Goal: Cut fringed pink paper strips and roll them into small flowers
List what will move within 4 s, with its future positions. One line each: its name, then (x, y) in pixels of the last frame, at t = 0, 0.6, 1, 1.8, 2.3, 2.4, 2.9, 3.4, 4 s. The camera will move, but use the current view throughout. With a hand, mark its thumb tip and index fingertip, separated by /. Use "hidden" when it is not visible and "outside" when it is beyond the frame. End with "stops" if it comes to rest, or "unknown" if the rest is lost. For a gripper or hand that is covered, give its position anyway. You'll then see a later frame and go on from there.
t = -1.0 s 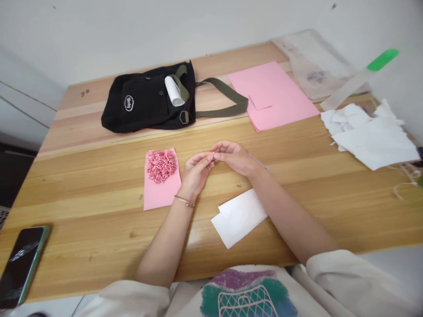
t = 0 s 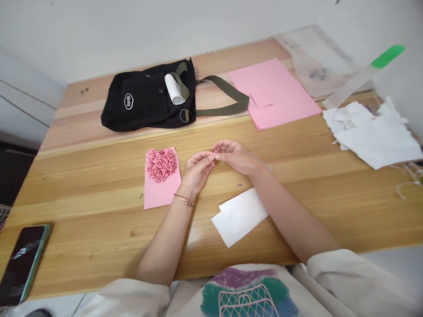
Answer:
small rolled pink paper flower: (214, 154) (215, 154) (215, 153) (218, 154) (175, 184) (150, 196) (65, 238) (61, 240) (83, 233)
left hand: (216, 156)/(212, 155) (217, 156)/(214, 155) (216, 155)/(215, 154) (222, 158)/(219, 160) (164, 184)/(162, 185) (149, 199)/(147, 199) (79, 233)/(63, 240) (77, 235)/(57, 243) (100, 231)/(81, 237)
right hand: (214, 157)/(213, 149) (214, 156)/(214, 149) (214, 155)/(214, 148) (224, 148)/(219, 146) (178, 182)/(180, 181) (151, 200)/(155, 195) (64, 240)/(59, 242) (53, 245)/(61, 241) (76, 236)/(80, 240)

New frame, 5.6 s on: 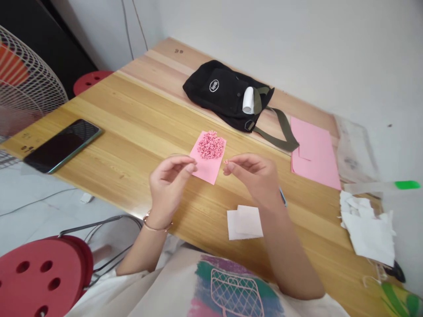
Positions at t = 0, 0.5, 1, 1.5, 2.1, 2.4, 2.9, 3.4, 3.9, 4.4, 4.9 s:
small rolled pink paper flower: (226, 162) (215, 151) (211, 152) (215, 149) hidden hidden hidden hidden hidden hidden hidden
left hand: (195, 166)/(193, 162) (181, 175)/(182, 173) (179, 175)/(182, 173) (179, 175)/(182, 173) (194, 170)/(196, 163) (204, 163)/(208, 152) (204, 163)/(209, 151) (207, 169)/(207, 158) (216, 186)/(215, 183) (217, 196)/(218, 186) (256, 184)/(256, 185)
right hand: (227, 165)/(228, 164) (216, 153)/(214, 154) (216, 153)/(212, 155) (217, 151)/(214, 152) (255, 176)/(252, 177) (256, 178)/(251, 178) (256, 178)/(251, 178) (255, 178)/(250, 178) (254, 181)/(250, 181) (258, 185)/(253, 184) (302, 171)/(304, 169)

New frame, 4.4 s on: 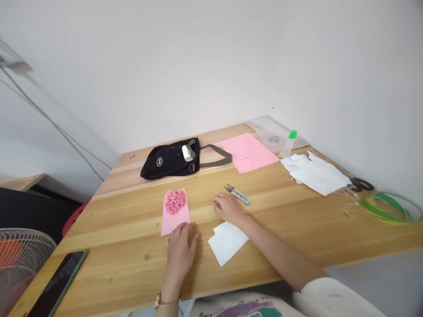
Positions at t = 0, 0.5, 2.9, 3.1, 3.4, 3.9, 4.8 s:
left hand: (193, 234)/(192, 226) (209, 204)/(212, 204) unknown
right hand: (216, 202)/(214, 204) (243, 169)/(246, 167) unknown

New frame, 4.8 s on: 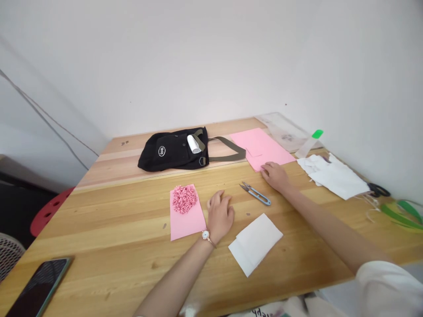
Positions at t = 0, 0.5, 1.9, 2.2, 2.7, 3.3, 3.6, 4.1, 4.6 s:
small pink paper square: hidden hidden hidden hidden (262, 166) (263, 166) (254, 174) (236, 205) (235, 204)
left hand: (229, 208)/(232, 199) (229, 208)/(232, 198) (229, 208)/(233, 200) (229, 208)/(233, 201) (229, 208)/(233, 201) (230, 208)/(233, 200) (229, 206)/(229, 190) (234, 206)/(236, 207) (234, 205)/(236, 206)
right hand: (262, 170)/(261, 168) (257, 167)/(259, 162) (262, 168)/(261, 167) (262, 167)/(260, 168) (262, 167)/(261, 167) (263, 166)/(262, 165) (252, 172)/(251, 174) (249, 186)/(247, 189) (266, 173)/(269, 169)

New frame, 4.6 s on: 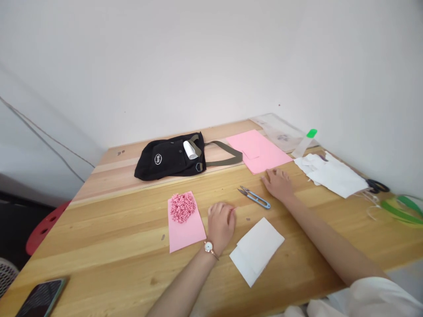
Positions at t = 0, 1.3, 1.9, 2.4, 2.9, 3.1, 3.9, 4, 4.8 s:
small pink paper square: (234, 210) (235, 210) (238, 204) (238, 203) (232, 200) (232, 200) (235, 202) (235, 201) (224, 195)
blue thread snips: (255, 197) (255, 197) (267, 201) (261, 196) (249, 196) (244, 200) (256, 196) (256, 196) (243, 204)
left hand: (233, 211)/(235, 212) (234, 211)/(236, 213) (237, 205)/(238, 209) (239, 204)/(238, 209) (233, 204)/(233, 205) (232, 203)/(232, 207) (234, 204)/(235, 210) (236, 206)/(234, 210) (226, 200)/(225, 205)
right hand: (263, 176)/(267, 171) (262, 176)/(266, 167) (254, 191)/(258, 189) (250, 196)/(251, 195) (250, 195)/(246, 192) (245, 192)/(243, 190) (238, 199)/(243, 202) (238, 199)/(242, 202) (237, 210)/(240, 213)

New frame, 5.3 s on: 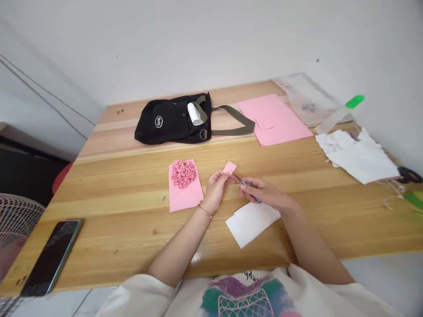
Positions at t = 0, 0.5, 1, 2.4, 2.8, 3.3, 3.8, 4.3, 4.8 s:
right hand: (239, 186)/(241, 192) (241, 173)/(240, 187) stops

